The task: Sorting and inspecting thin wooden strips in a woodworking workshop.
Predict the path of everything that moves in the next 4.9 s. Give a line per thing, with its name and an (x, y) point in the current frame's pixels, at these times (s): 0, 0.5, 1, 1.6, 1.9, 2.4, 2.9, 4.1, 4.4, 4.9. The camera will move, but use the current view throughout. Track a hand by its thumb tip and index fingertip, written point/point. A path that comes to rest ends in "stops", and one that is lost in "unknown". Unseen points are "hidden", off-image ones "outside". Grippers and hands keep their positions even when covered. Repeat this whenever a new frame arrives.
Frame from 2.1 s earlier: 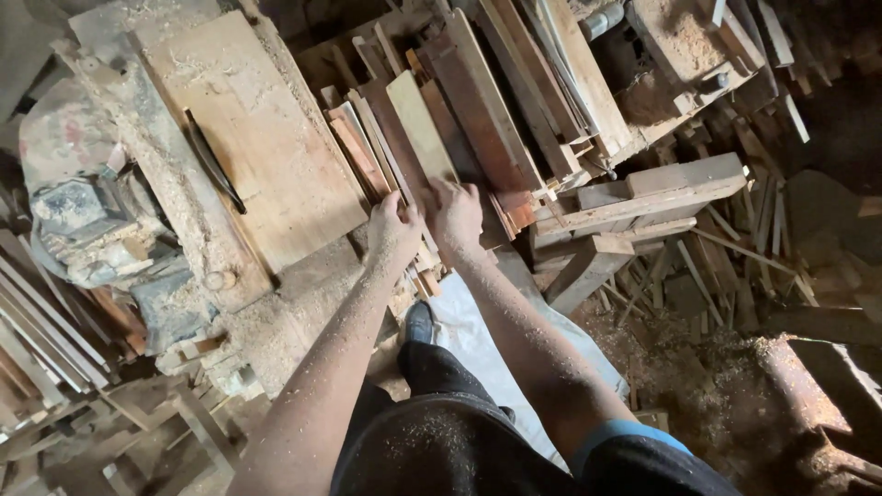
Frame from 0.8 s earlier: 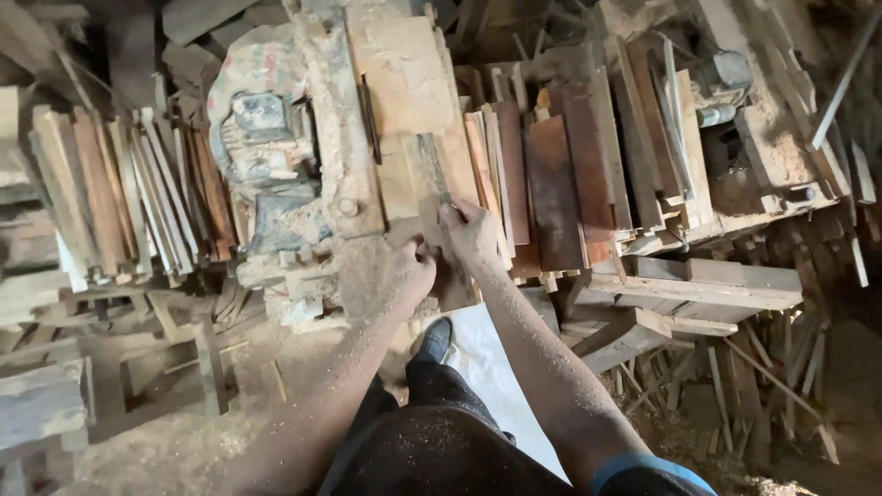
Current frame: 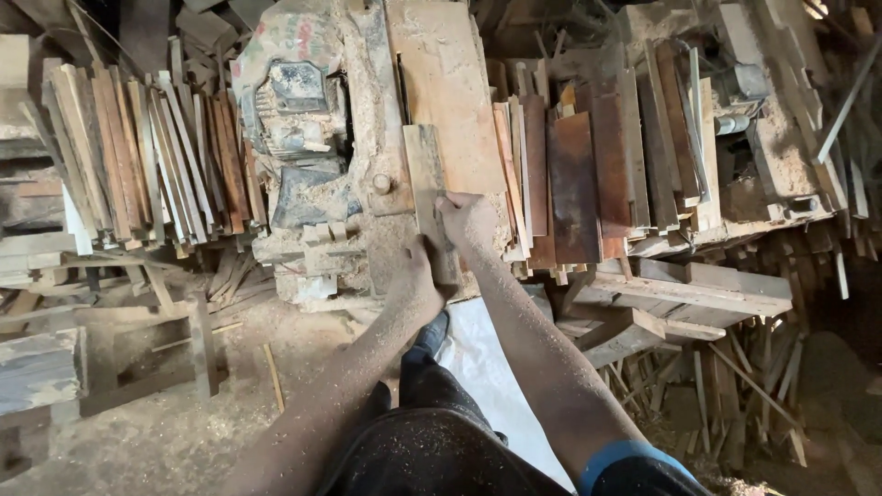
pale wooden board: (431, 204) (422, 184) (417, 139) (426, 186) (437, 215) (426, 220) (441, 182) (425, 175) (419, 141) (426, 182)
left hand: (458, 293)/(423, 244) (431, 280)/(425, 226) (419, 229)/(415, 187) (443, 269)/(415, 232) (438, 273)/(440, 261) (437, 271)/(422, 281) (440, 248)/(433, 228) (416, 270)/(417, 222) (414, 231)/(415, 189) (431, 263)/(418, 234)
right hand: (435, 202)/(442, 197) (425, 186)/(432, 179) (429, 175)/(429, 168) (447, 225)/(445, 231) (452, 243)/(441, 215) (452, 247)/(426, 229) (448, 165)/(446, 173) (426, 182)/(426, 175) (420, 168)/(425, 159) (430, 218)/(439, 215)

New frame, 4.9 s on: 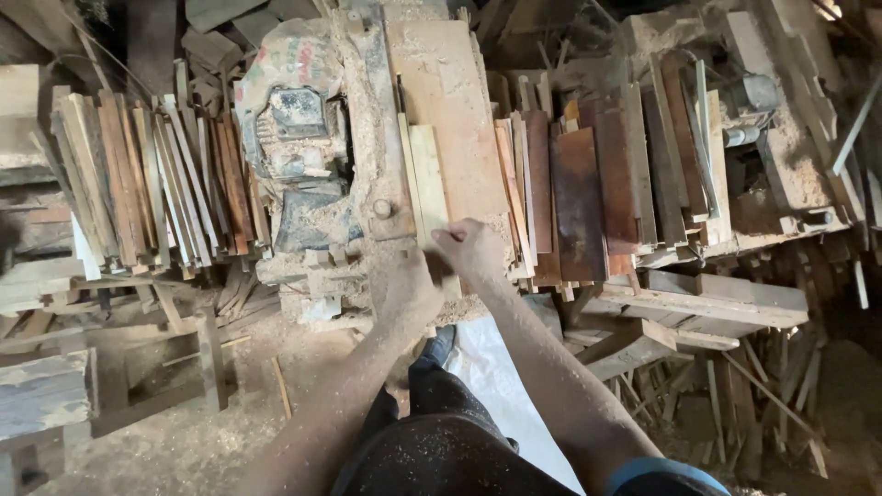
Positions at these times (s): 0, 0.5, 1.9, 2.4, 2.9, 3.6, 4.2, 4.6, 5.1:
pale wooden board: (430, 204) (482, 214) (429, 229) (423, 184) (414, 140) (427, 243) (450, 175) (451, 229) (444, 236)
thin pale wooden strip: hidden (457, 210) (480, 183) stops
left hand: (436, 288)/(422, 258) (463, 283)/(458, 282) (439, 329)/(426, 277) (423, 285)/(420, 231) (420, 223)/(415, 188) (428, 283)/(435, 300) (447, 265)/(436, 250) (460, 276)/(453, 284) (452, 289)/(433, 276)
right hand: (435, 239)/(444, 235) (485, 233)/(497, 226) (426, 220)/(427, 217) (428, 215)/(430, 215) (422, 176)/(425, 177) (451, 284)/(450, 276) (451, 202)/(451, 213) (475, 212)/(480, 220) (431, 221)/(440, 217)

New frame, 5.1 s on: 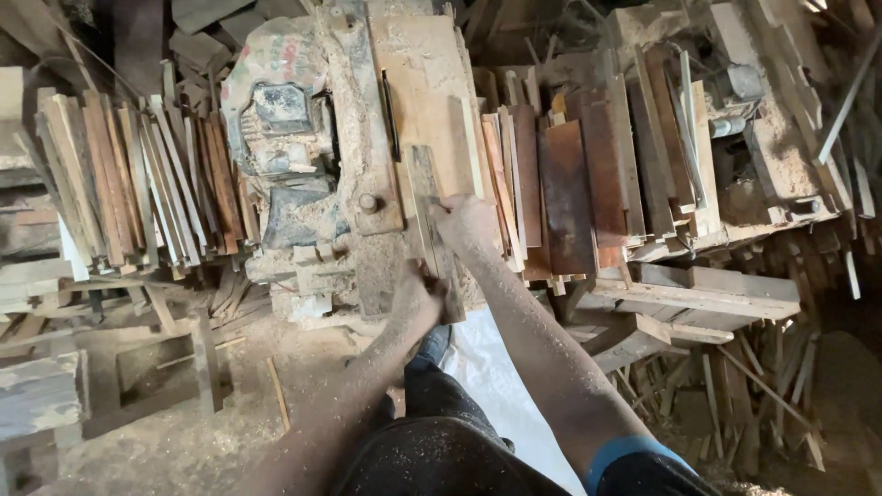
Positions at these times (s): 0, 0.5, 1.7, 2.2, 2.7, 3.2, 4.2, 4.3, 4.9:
pale wooden board: (434, 230) (418, 229) (408, 180) (467, 186) (449, 201) (414, 234) (404, 173) (403, 161) (402, 170)
left hand: (443, 282)/(425, 270) (438, 329)/(409, 268) (426, 277)/(413, 234) (465, 261)/(452, 244) (459, 243)/(454, 242) (433, 323)/(416, 299) (419, 272)/(412, 228) (416, 264)/(402, 228) (425, 248)/(405, 220)
right hand: (421, 215)/(430, 211) (416, 215)/(422, 211) (422, 219)/(423, 222) (465, 214)/(474, 205) (452, 228)/(459, 221) (406, 219)/(408, 213) (413, 225)/(411, 222) (416, 215)/(414, 213) (419, 224)/(418, 225)

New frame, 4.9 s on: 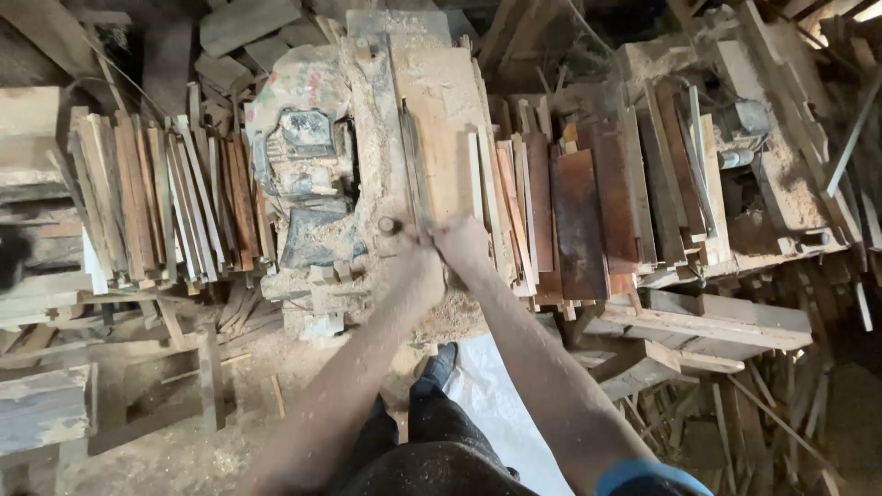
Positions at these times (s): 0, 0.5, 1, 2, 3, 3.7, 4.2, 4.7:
pale wooden board: (418, 186) (441, 265) (445, 260) (421, 206) (427, 232) (468, 216) (421, 165) (152, 205)
thin pale wooden strip: (489, 201) (489, 201) (489, 201) (489, 201) (489, 201) (485, 208) (432, 165) (182, 201)
thin pale wooden strip: (477, 204) (477, 204) (477, 204) (477, 204) (477, 204) (478, 210) (426, 169) (174, 207)
left hand: (438, 263)/(420, 235) (444, 293)/(441, 320) (446, 298)/(437, 278) (427, 313)/(424, 255) (454, 323)/(445, 303) (456, 273)/(455, 260) (416, 227)/(410, 217) (194, 257)/(194, 251)
right hand: (433, 239)/(431, 240) (459, 270)/(441, 258) (435, 233)/(431, 233) (418, 210)/(418, 208) (440, 273)/(438, 277) (473, 263)/(488, 265) (419, 237)/(426, 219) (202, 261)/(230, 242)

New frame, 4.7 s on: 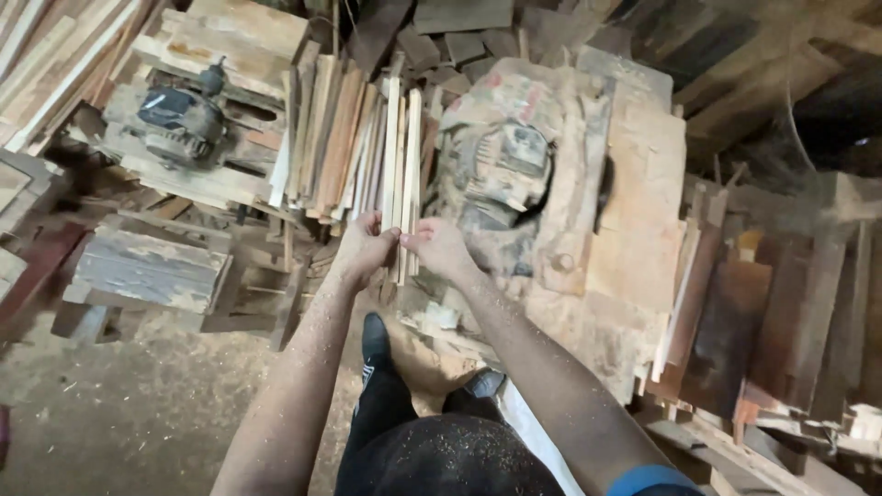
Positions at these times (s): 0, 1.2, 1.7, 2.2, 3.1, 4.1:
pale wooden board: (397, 179) (322, 106) hidden hidden hidden hidden
thin pale wooden strip: (412, 182) (331, 111) hidden hidden hidden hidden
thin pale wooden strip: (405, 185) (325, 111) hidden hidden hidden hidden
dark reddish-brown board: (728, 335) (728, 335) (728, 335) (723, 319) (717, 310) (642, 323)
left hand: (394, 230)/(391, 223) (424, 202)/(432, 191) (665, 319)/(670, 298) (714, 372)/(699, 346) (709, 371)/(691, 354) (651, 359)/(623, 372)
right hand: (399, 237)/(417, 227) (426, 199)/(442, 173) (665, 306)/(681, 293) (727, 370)/(743, 367) (712, 355)/(724, 366) (661, 328)/(670, 318)

